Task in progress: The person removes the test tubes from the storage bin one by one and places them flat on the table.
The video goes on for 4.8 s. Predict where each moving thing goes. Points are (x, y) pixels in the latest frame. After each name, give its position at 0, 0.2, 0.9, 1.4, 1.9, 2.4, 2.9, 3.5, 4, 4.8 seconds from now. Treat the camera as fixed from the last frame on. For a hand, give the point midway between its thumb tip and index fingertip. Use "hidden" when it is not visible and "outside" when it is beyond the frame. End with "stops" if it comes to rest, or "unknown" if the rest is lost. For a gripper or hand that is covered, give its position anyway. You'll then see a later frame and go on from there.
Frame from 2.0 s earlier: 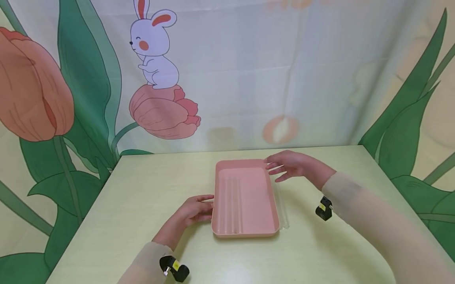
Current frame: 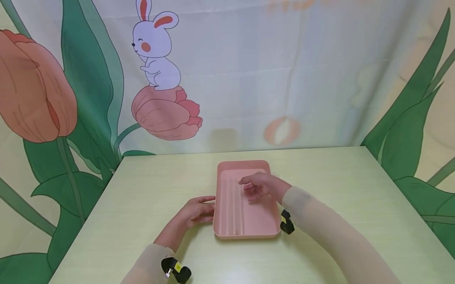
clear glass test tube: (240, 207) (240, 207) (240, 207) (241, 206) (241, 206) (239, 206) (237, 202) (237, 192) (240, 185) (257, 181)
right hand: (234, 179) (234, 181) (233, 185) (233, 189) (233, 187) (233, 184) (231, 179) (231, 170) (234, 165) (248, 159)

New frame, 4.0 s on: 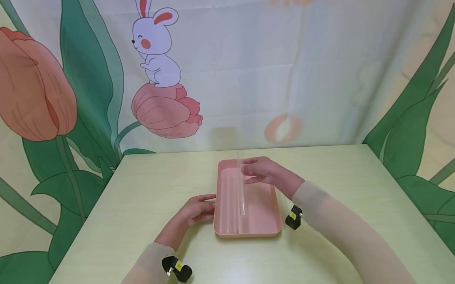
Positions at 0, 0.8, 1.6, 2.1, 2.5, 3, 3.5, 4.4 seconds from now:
clear glass test tube: (241, 184) (258, 180) (283, 176) (292, 180) (294, 184) (293, 191) (292, 194) (291, 200)
right hand: (235, 164) (249, 157) (269, 156) (276, 160) (279, 163) (277, 170) (276, 174) (276, 178)

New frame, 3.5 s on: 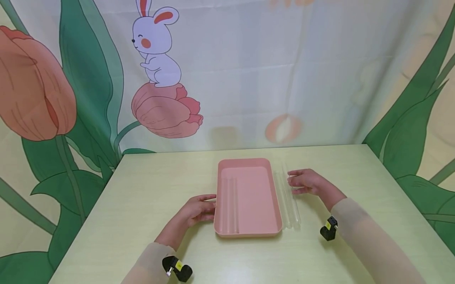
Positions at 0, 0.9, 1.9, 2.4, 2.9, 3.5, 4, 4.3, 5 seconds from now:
right hand: (276, 173) (276, 177) (275, 179) (275, 179) (277, 177) (289, 165) (281, 151) (267, 152) (245, 161)

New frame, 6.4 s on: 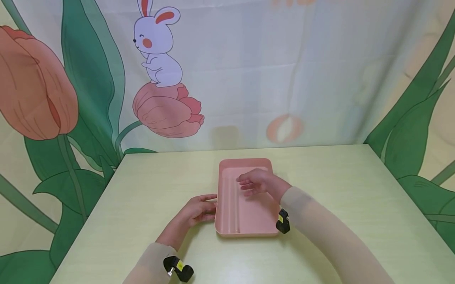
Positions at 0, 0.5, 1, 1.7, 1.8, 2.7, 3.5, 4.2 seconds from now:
clear glass test tube: (236, 205) (236, 205) (236, 205) (236, 205) (236, 205) (236, 205) (236, 200) (239, 190)

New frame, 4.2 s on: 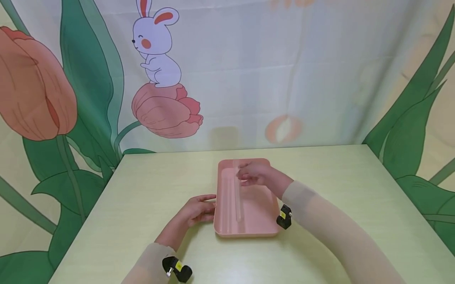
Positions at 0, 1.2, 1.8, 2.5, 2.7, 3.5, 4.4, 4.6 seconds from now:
clear glass test tube: (237, 190) (261, 177) (287, 178) (302, 186) (303, 190) (300, 194) (300, 199) (299, 200)
right hand: (231, 167) (251, 152) (272, 153) (285, 162) (285, 165) (282, 169) (281, 175) (281, 175)

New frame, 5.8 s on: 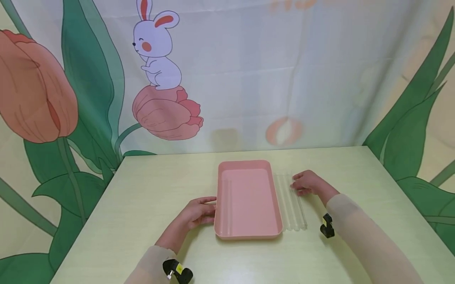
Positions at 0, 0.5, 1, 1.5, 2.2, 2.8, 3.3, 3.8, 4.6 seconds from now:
right hand: (280, 178) (282, 178) (287, 177) (288, 161) (272, 155) (252, 158) (240, 165) (231, 172) (226, 181)

